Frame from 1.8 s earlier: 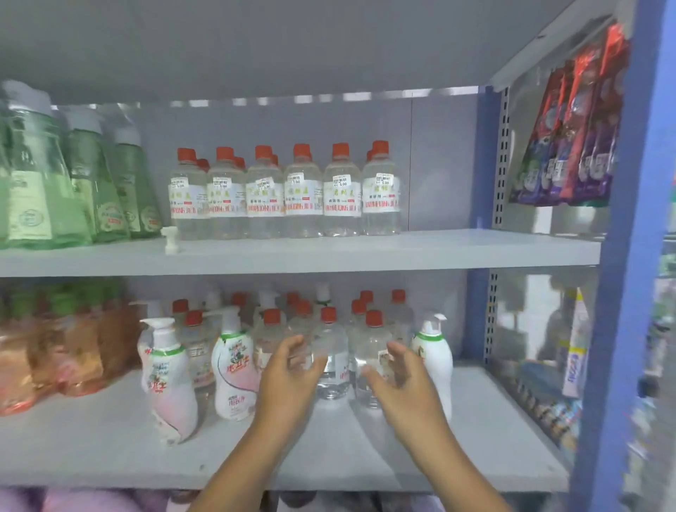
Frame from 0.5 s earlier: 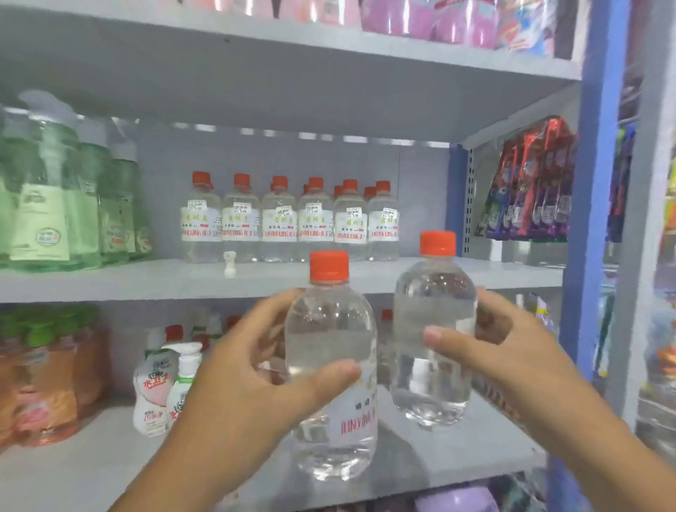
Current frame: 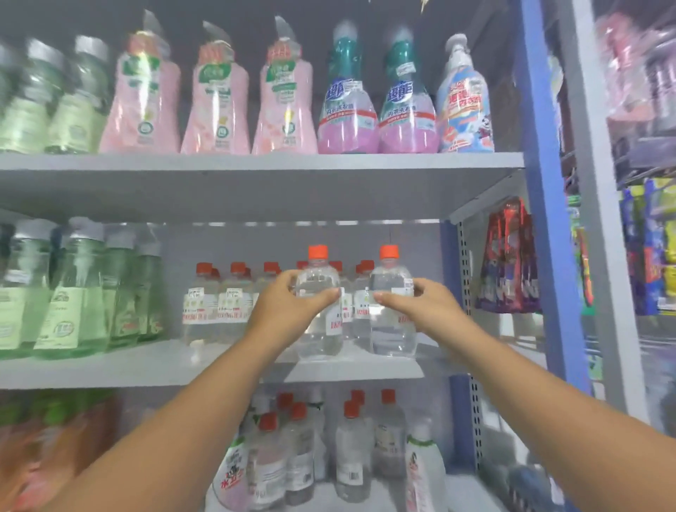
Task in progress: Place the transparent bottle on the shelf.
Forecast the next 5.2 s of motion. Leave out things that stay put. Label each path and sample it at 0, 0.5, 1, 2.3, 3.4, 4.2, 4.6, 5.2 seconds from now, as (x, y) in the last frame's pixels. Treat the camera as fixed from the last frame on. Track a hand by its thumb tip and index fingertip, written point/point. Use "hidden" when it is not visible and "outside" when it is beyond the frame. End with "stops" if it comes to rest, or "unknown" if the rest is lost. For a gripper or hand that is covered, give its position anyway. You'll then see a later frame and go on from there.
clear bottle with red cap: (318, 304) (336, 303) (339, 302) (340, 302) (339, 291) stops
clear bottle with red cap: (391, 301) (380, 299) (377, 301) (379, 301) (370, 301) stops
clear bottle with red cap: (268, 459) (268, 459) (268, 459) (268, 459) (266, 456) (284, 478) (263, 465) (258, 293)
clear bottle with red cap: (352, 452) (352, 452) (352, 452) (352, 452) (351, 439) (354, 480) (347, 461) (302, 302)
left hand: (344, 288)/(310, 273) (355, 295)/(326, 282) (349, 317)/(325, 297) (352, 321)/(334, 306) (290, 488)/(256, 449) outside/(284, 482) outside/(265, 462) (268, 313)/(249, 294)
right hand: (374, 295)/(385, 293) (365, 300)/(370, 296) (370, 321)/(384, 298) (372, 326)/(377, 311) (333, 473)/(349, 460) (332, 505)/(354, 473) outside/(334, 453) (279, 311)/(294, 305)

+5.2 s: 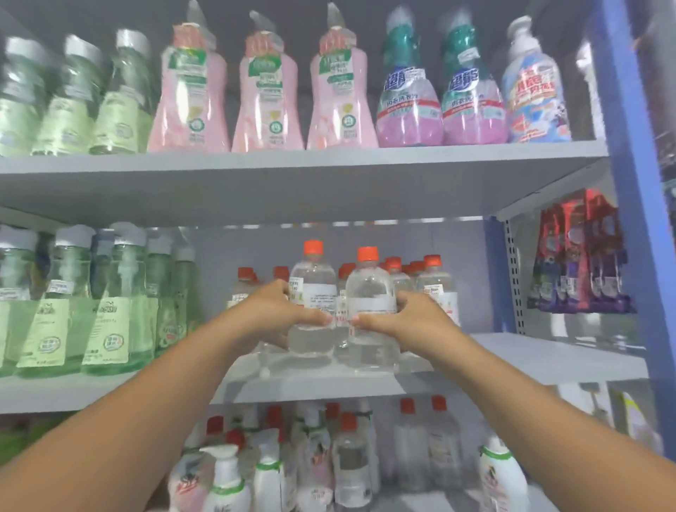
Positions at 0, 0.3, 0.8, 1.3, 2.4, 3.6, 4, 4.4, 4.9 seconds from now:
clear bottle with red cap: (370, 308) (358, 309) (356, 307) (356, 310) (356, 308) (345, 313) stops
clear bottle with red cap: (236, 482) (236, 482) (236, 482) (236, 482) (236, 482) (236, 482) (236, 482) (232, 503) (199, 499)
clear bottle with red cap: (351, 461) (351, 461) (351, 461) (351, 461) (351, 461) (351, 461) (351, 461) (348, 477) (335, 497)
white pump bottle with green collar: (268, 475) (268, 475) (268, 475) (268, 475) (268, 475) (416, 465) (410, 449) stops
white and pink pump bottle: (226, 486) (226, 486) (226, 486) (226, 486) (226, 486) (148, 508) (146, 466) stops
left hand: (335, 321)/(308, 300) (335, 330)/(326, 316) (318, 332)/(317, 317) (326, 331)/(317, 312) (325, 328)/(308, 312) outside/(154, 491) (232, 470)/(214, 447) (253, 472)/(228, 471) (233, 495)/(224, 437)
right hand: (351, 319)/(364, 311) (334, 327)/(360, 273) (342, 320)/(365, 277) (342, 268)/(351, 271) (346, 268)/(351, 262) (401, 476)/(417, 462) (341, 459)/(358, 442) (330, 477)/(349, 439) outside/(314, 448)

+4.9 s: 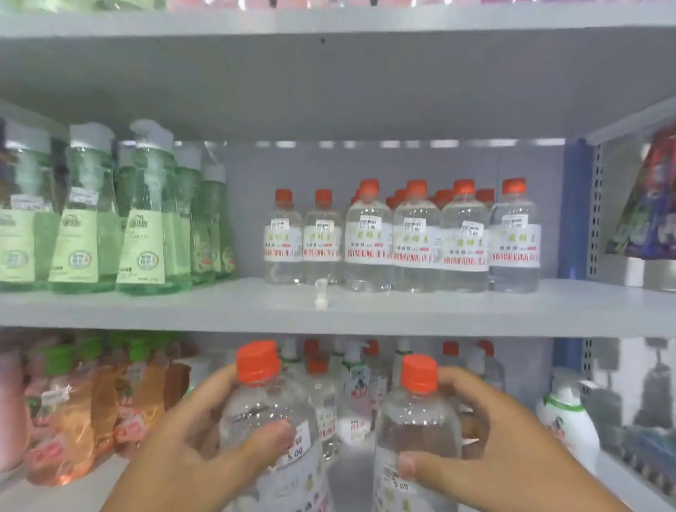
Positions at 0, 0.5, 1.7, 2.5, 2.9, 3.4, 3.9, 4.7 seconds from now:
clear bottle with red cap: (269, 433) (258, 204) (273, 234) stops
clear bottle with red cap: (418, 438) (330, 202) (322, 240) (323, 243) (322, 240) (322, 231) stops
left hand: (311, 433)/(292, 366) (293, 160)/(282, 161) (288, 206)/(265, 210) (285, 220)/(269, 214) (283, 224)/(274, 213) (284, 224)/(275, 210) (285, 233)/(276, 213) (275, 230)/(239, 200)
right hand: (390, 476)/(396, 385) (298, 173)/(326, 150) (305, 177)/(317, 173) (308, 185)/(326, 188) (313, 182)/(313, 186) (347, 181)/(359, 184) (425, 140)/(420, 140) (543, 215)/(556, 195)

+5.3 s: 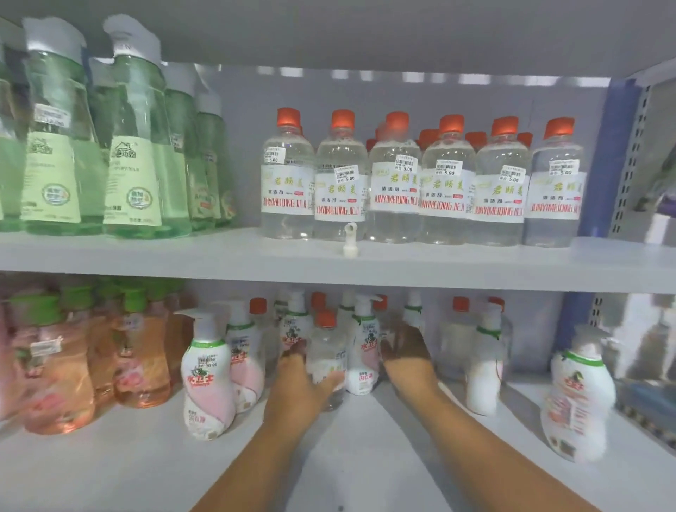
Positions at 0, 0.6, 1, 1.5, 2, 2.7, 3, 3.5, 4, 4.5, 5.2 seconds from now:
clear bottle with red cap: (325, 357) (316, 365) (360, 392) (391, 422) outside (535, 182) (553, 179) stops
clear bottle with red cap: (383, 322) (387, 342) (449, 403) (468, 419) outside (615, 183) (614, 181) (619, 181) (630, 176) stops
white pump bottle with green collar: (578, 396) (578, 396) (578, 396) (578, 396) (578, 396) (578, 396) (578, 396) (578, 396) (578, 396) (583, 402) (568, 352)
white pump bottle with green collar: (486, 359) (486, 359) (486, 359) (486, 359) (486, 359) (486, 359) (486, 359) (486, 359) (486, 359) (489, 355) (404, 345)
left hand: (350, 374)/(316, 353) (330, 381)/(303, 359) (370, 418)/(356, 374) (421, 467)/(388, 402) outside (563, 199)/(524, 175) (569, 209)/(545, 187) (577, 213)/(542, 173) (599, 246)/(618, 233) (526, 392)/(491, 367) (431, 373)/(405, 369)
right hand: (384, 343)/(390, 334) (383, 312)/(394, 326) (438, 363)/(445, 355) (458, 449)/(464, 407) outside (607, 218)/(595, 195) (613, 218)/(595, 197) (617, 232)/(602, 203) outside (571, 431)/(581, 385) (565, 363)/(590, 364)

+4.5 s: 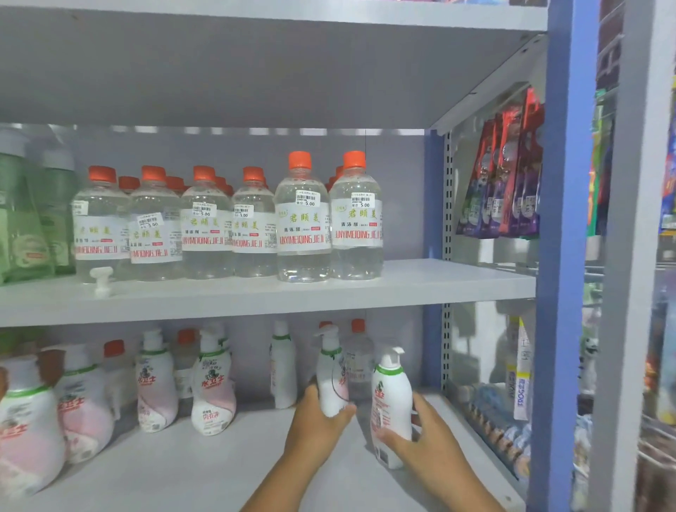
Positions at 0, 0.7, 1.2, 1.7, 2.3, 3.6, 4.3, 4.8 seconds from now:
clear bottle with red cap: (323, 329) (323, 329) (327, 368) (299, 390) (48, 351) (193, 224) stops
clear bottle with red cap: (359, 359) (359, 359) (359, 361) (354, 387) (256, 330) (233, 220) (251, 225) (247, 223)
white pump bottle with green collar: (392, 410) (408, 364) stops
white pump bottle with green collar: (333, 375) (257, 373) (255, 383) stops
left hand: (355, 407)/(333, 386) (274, 398)/(249, 397) (341, 391)/(324, 395) (319, 419)/(301, 398) outside/(57, 329) (191, 237)/(184, 224) (180, 226)/(184, 212) (180, 233)/(183, 222)
right hand: (378, 438)/(389, 394) (399, 375)/(419, 374) (344, 375)/(364, 361) (338, 415)/(356, 394) (191, 436)/(234, 347) (197, 173)/(258, 153) (232, 164)/(243, 174) (223, 152)/(241, 146)

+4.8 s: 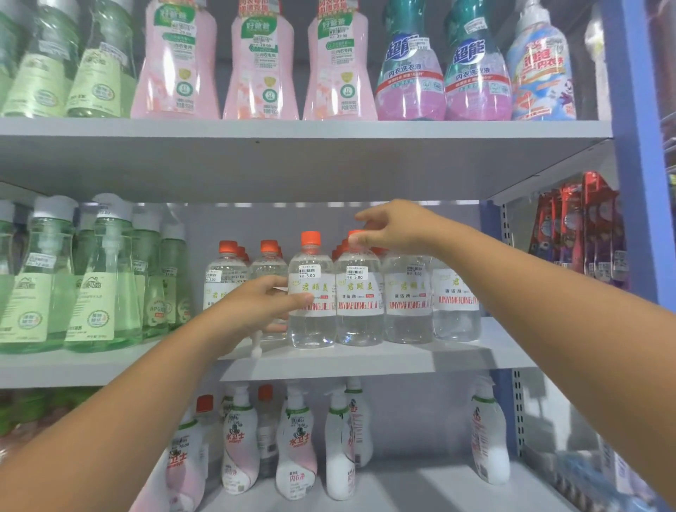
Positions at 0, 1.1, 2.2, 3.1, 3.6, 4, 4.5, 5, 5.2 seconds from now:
clear bottle with red cap: (209, 433) (209, 433) (209, 433) (209, 433) (209, 433) (209, 433) (203, 441) (194, 462) (181, 488)
clear bottle with red cap: (267, 424) (267, 424) (267, 424) (267, 424) (267, 424) (267, 424) (258, 441) (240, 478) (258, 506)
white pump bottle with green collar: (339, 443) (339, 443) (379, 430) stops
white and pink pump bottle: (154, 486) (154, 486) (245, 465) (306, 439) stops
white and pink pump bottle: (186, 462) (186, 462) (186, 462) (179, 457) (163, 439) (163, 428) stops
white and pink pump bottle: (240, 439) (240, 439) (240, 439) (239, 435) (273, 452) (323, 451) (320, 443) stops
left hand: (316, 300)/(303, 288) (277, 290)/(259, 268) (269, 500)/(253, 463) (193, 469)/(172, 453) (169, 457)/(165, 459) (170, 451)/(158, 456) (218, 458)/(201, 435) (206, 486)/(191, 452) (196, 509)/(188, 464)
right hand: (349, 233)/(353, 225) (455, 291)/(485, 264) (361, 441)/(377, 433) (226, 454)/(254, 428) (254, 466)/(277, 452) (307, 471)/(341, 450) (255, 395)/(260, 399) (247, 432)/(246, 421) (252, 452)/(257, 429)

